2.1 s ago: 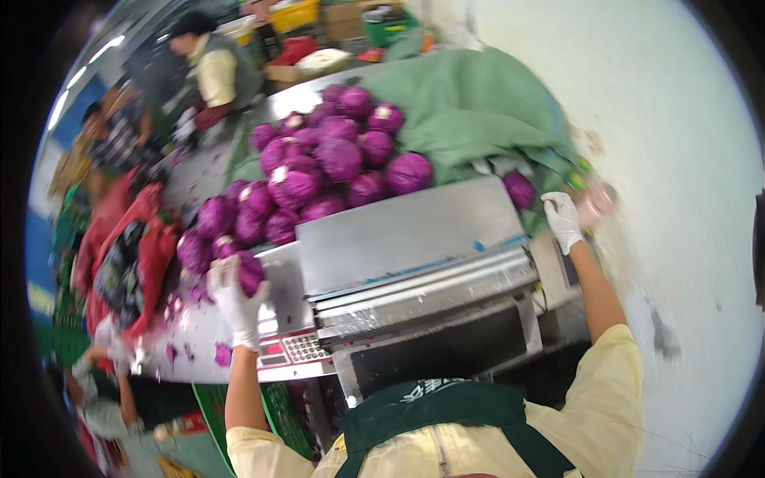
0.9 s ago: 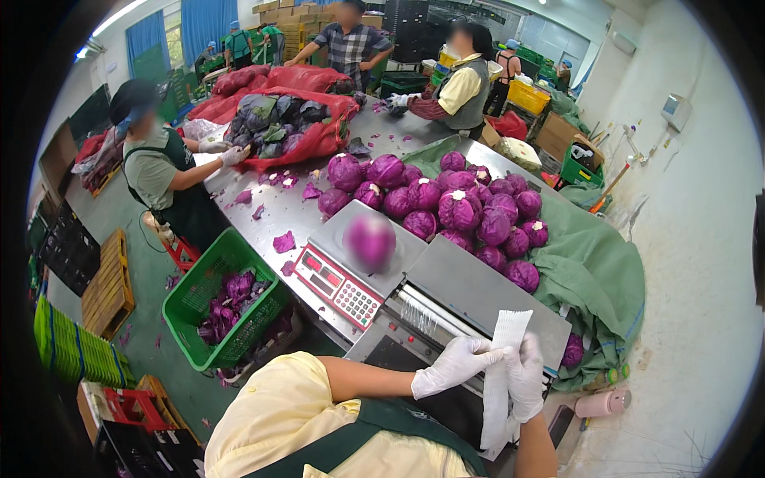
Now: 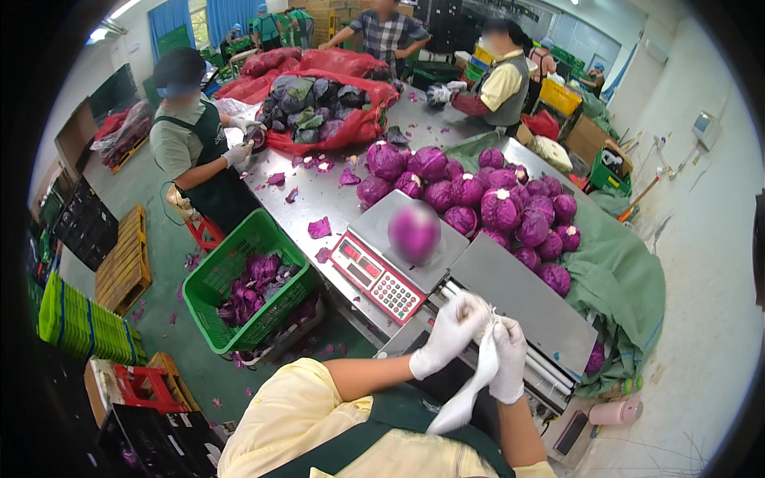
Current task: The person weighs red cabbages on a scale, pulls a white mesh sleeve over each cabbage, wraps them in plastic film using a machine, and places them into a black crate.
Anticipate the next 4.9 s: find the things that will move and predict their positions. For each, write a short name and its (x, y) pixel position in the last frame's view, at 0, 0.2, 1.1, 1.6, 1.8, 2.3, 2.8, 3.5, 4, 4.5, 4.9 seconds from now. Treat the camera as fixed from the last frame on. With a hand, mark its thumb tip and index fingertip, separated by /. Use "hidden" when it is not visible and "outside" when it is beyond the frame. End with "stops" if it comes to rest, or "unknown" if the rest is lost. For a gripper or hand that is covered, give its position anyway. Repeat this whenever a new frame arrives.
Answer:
red cabbage: (414, 232) (414, 232) (403, 282) (439, 359) (487, 367) (557, 295) (542, 316) (535, 312) (535, 312) (515, 372) (479, 400)
white mesh sleeve: (478, 373) (467, 350) (395, 273) (430, 357) (485, 371) (555, 296) (541, 319) (535, 310) (535, 310) (514, 372) (481, 400)
clear plastic film: hidden hidden hidden hidden hidden hidden hidden (505, 350) (563, 300) (486, 340) (459, 373)
left hand: (486, 311)/(485, 311) (459, 351)/(465, 354) (387, 258)/(407, 263) (415, 299)/(432, 305) (473, 317)/(490, 287) (554, 274)/(553, 250) (548, 313)/(551, 282) (468, 316)/(479, 316) (522, 302)/(547, 264) (528, 339)/(515, 369) (469, 387)/(468, 385)
right hand: (500, 327)/(493, 321) (512, 299)/(506, 298) (434, 254)/(429, 257) (467, 348)/(455, 340) (511, 353)/(496, 339) (581, 283)/(566, 272) (561, 307)/(549, 299) (552, 378)/(551, 375) (610, 316)/(612, 307) (536, 389)/(519, 373) (499, 412)/(480, 410)

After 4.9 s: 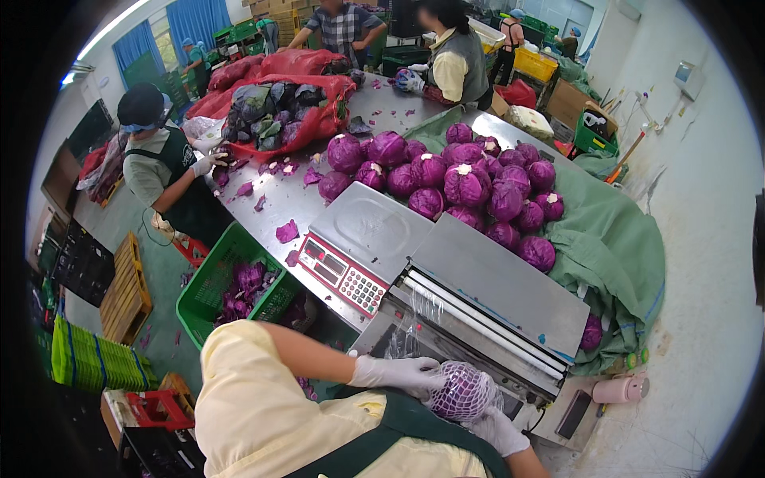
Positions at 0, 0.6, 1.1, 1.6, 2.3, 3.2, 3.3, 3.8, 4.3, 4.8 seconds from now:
red cabbage: (460, 392) (439, 423) (427, 428) (356, 426) outside hidden hidden hidden hidden hidden
white mesh sleeve: (463, 392) (439, 423) (427, 428) (356, 425) outside hidden hidden hidden hidden hidden
green woven sack: (610, 251) (610, 251) (610, 251) (610, 251) (610, 251) (610, 251) (610, 251) (613, 251) (621, 234) (613, 241)
clear plastic film: (436, 364) (421, 419) (421, 425) (360, 423) outside hidden hidden hidden hidden hidden
left hand: (442, 381)/(446, 378) (367, 381)/(370, 396) (407, 412)/(410, 405) (370, 362)/(394, 392) (468, 458)/(472, 449) (456, 372)/(465, 371) (465, 362)/(473, 361) (563, 276)/(572, 231) (618, 222)/(622, 219) (611, 285)/(621, 252)
right hand: (485, 403)/(467, 401) (491, 439)/(486, 451) (415, 427)/(415, 425) (406, 379)/(402, 370) outside outside (597, 432)/(598, 425) (638, 284)/(634, 278) (610, 268)/(606, 256) (596, 278)/(598, 271)

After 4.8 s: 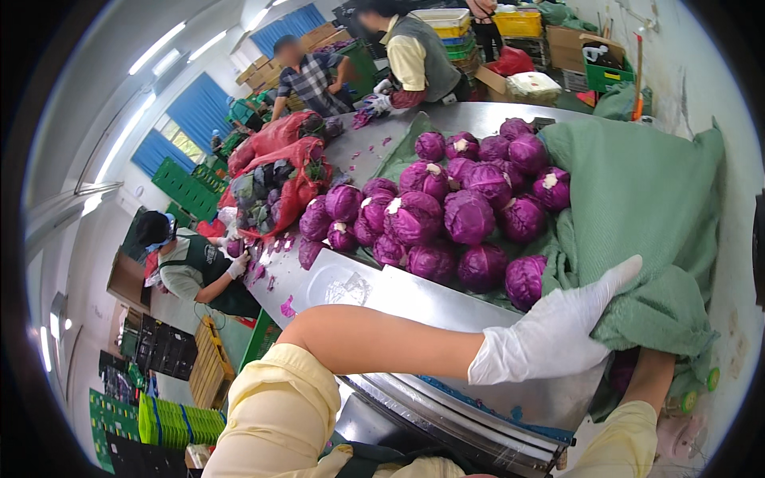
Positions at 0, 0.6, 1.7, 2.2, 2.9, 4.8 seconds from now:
red cabbage: (316, 222) (316, 222) (316, 222) (328, 219) (340, 283) (342, 285)
white mesh sleeve: hidden hidden (586, 191) (412, 456) (226, 394) (268, 273)
green woven sack: (633, 227) (638, 199) (633, 186) stops
bunch of white mesh sleeves: (618, 280) (608, 293) (626, 303) stops
left hand: (612, 336)/(631, 264) (608, 218)/(612, 201) (301, 272)/(285, 256) (336, 221)/(316, 207) (334, 296)/(324, 260) (306, 259)/(307, 260)
right hand: (648, 263)/(650, 251) (632, 311)/(627, 298) (713, 165)/(719, 146) outside/(555, 476) (350, 392)/(357, 382) (354, 244)/(362, 254)

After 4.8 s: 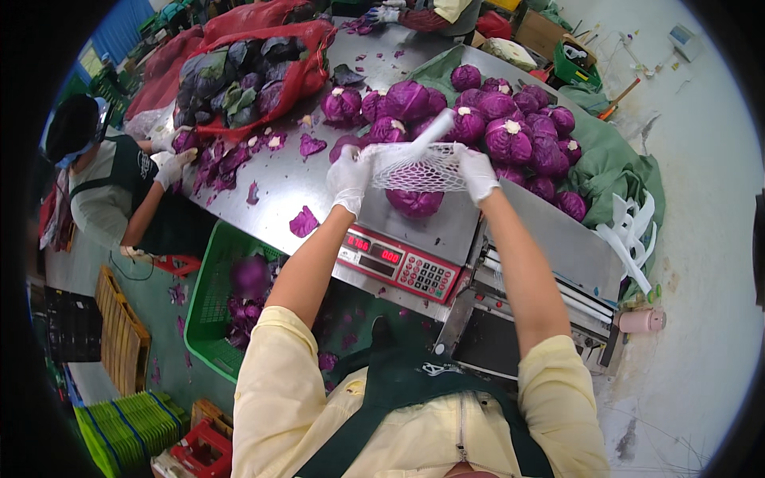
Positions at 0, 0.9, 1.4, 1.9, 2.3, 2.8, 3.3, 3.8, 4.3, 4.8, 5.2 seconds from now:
red cabbage: (415, 191) (490, 353) (599, 357) (601, 256) (621, 263) (621, 263) (621, 263) (590, 343) (572, 368) (523, 387) (532, 400)
white mesh sleeve: (415, 161) (509, 366) (633, 375) (621, 267) (639, 268) (639, 268) (639, 268) (600, 343) (580, 370) (525, 388) (538, 398)
clear plastic film: hidden hidden hidden hidden hidden (562, 298) (581, 233) (554, 319) (545, 363) (506, 384) (523, 393)
left hand: (375, 154)/(360, 157) (435, 265)/(472, 291) (535, 300)/(528, 274) (572, 220)/(567, 224) (557, 241)/(563, 214) (521, 277)/(529, 274) (546, 268)/(574, 209) (565, 308)/(555, 339) (510, 356)/(502, 363) (470, 370)/(463, 371) (516, 370)/(524, 384)
right hand: (455, 150)/(448, 161) (537, 358)/(486, 356) (598, 329)/(578, 320) (595, 232)/(587, 225) (603, 261)/(601, 252) (595, 315)/(594, 313) (613, 240)/(615, 219) (573, 358)/(555, 355) (558, 387)/(552, 384) (526, 388)/(522, 388) (546, 373)/(540, 369)

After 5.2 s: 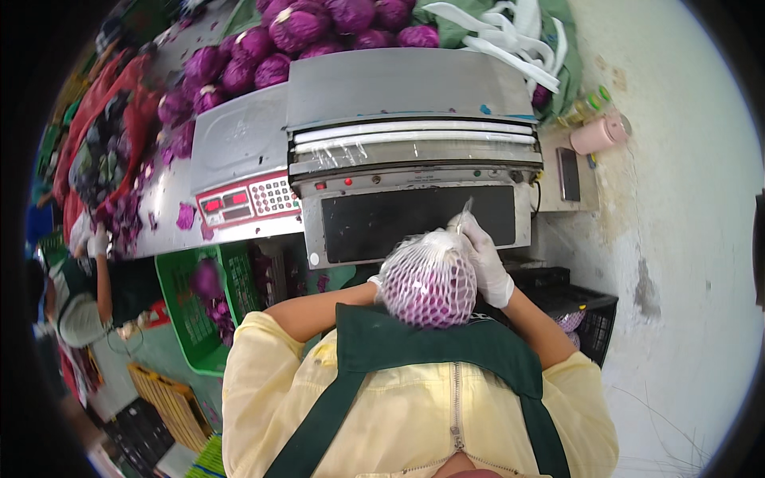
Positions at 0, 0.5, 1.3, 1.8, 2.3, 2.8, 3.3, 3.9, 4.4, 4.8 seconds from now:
red cabbage: (428, 283) (381, 298) (547, 414) (559, 400) hidden hidden hidden hidden hidden hidden
white mesh sleeve: (428, 280) (381, 295) (548, 414) (559, 400) hidden hidden hidden hidden hidden hidden
large red cabbage: (299, 26) (299, 26) (299, 26) (299, 26) (299, 26) (299, 26) (299, 26) (299, 26) (311, 35) (249, 34)
white mesh sleeve: hidden hidden hidden hidden (462, 28) (455, 22) (418, 129) (351, 84) (319, 29) (318, 65)
clear plastic film: (428, 275) (385, 291) (547, 414) (559, 400) hidden hidden hidden hidden hidden hidden
left hand: (424, 246)/(448, 259) (357, 209)/(416, 240) (525, 286)/(519, 286) (483, 260)/(484, 249) (302, 34)/(269, 9) (316, 25)/(314, 5) (323, 57)/(325, 51) (294, 85)/(296, 84) (277, 41)/(299, 59) (199, 72)/(223, 48)
right hand: (451, 238)/(447, 235) (442, 225)/(429, 217) (545, 424)/(546, 404) (583, 356)/(596, 359) (537, 209)/(540, 192) (461, 35)/(458, 25) (356, 59)/(341, 62) (338, 47)/(341, 50) (316, 1)/(322, 6) outside

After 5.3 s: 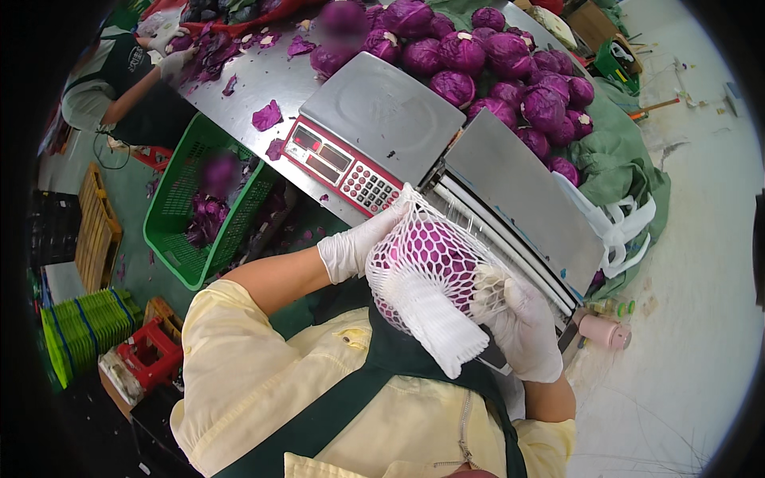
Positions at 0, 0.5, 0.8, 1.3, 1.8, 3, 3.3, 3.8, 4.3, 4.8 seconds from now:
large red cabbage: (424, 265) (434, 291) (436, 300) (430, 317) (462, 326) (532, 207) (534, 198) (548, 213) (548, 213) (563, 211)
white mesh sleeve: (430, 281) (438, 292) (437, 307) (439, 315) (461, 321) (531, 210) (533, 196) (552, 216) (552, 216) (565, 211)
clear plastic film: hidden hidden hidden hidden hidden hidden hidden (507, 259) (524, 262) (556, 215)
left hand: (403, 189)/(437, 221) (442, 220)/(463, 242) (443, 241)/(461, 259) (434, 245)/(459, 260) (449, 244)/(474, 265) (540, 165)/(532, 165) (546, 158)/(547, 166) (437, 190)/(476, 177) (483, 218)/(480, 224) (544, 225)/(576, 172)
right hand: (512, 276)/(479, 269) (495, 301)/(468, 310) (481, 329)/(439, 318) (507, 314)/(490, 315) (508, 322)/(485, 292) (565, 165)/(555, 161) (574, 201)/(559, 186) (570, 284)/(579, 267) (560, 310)/(558, 311) (560, 238)/(575, 193)

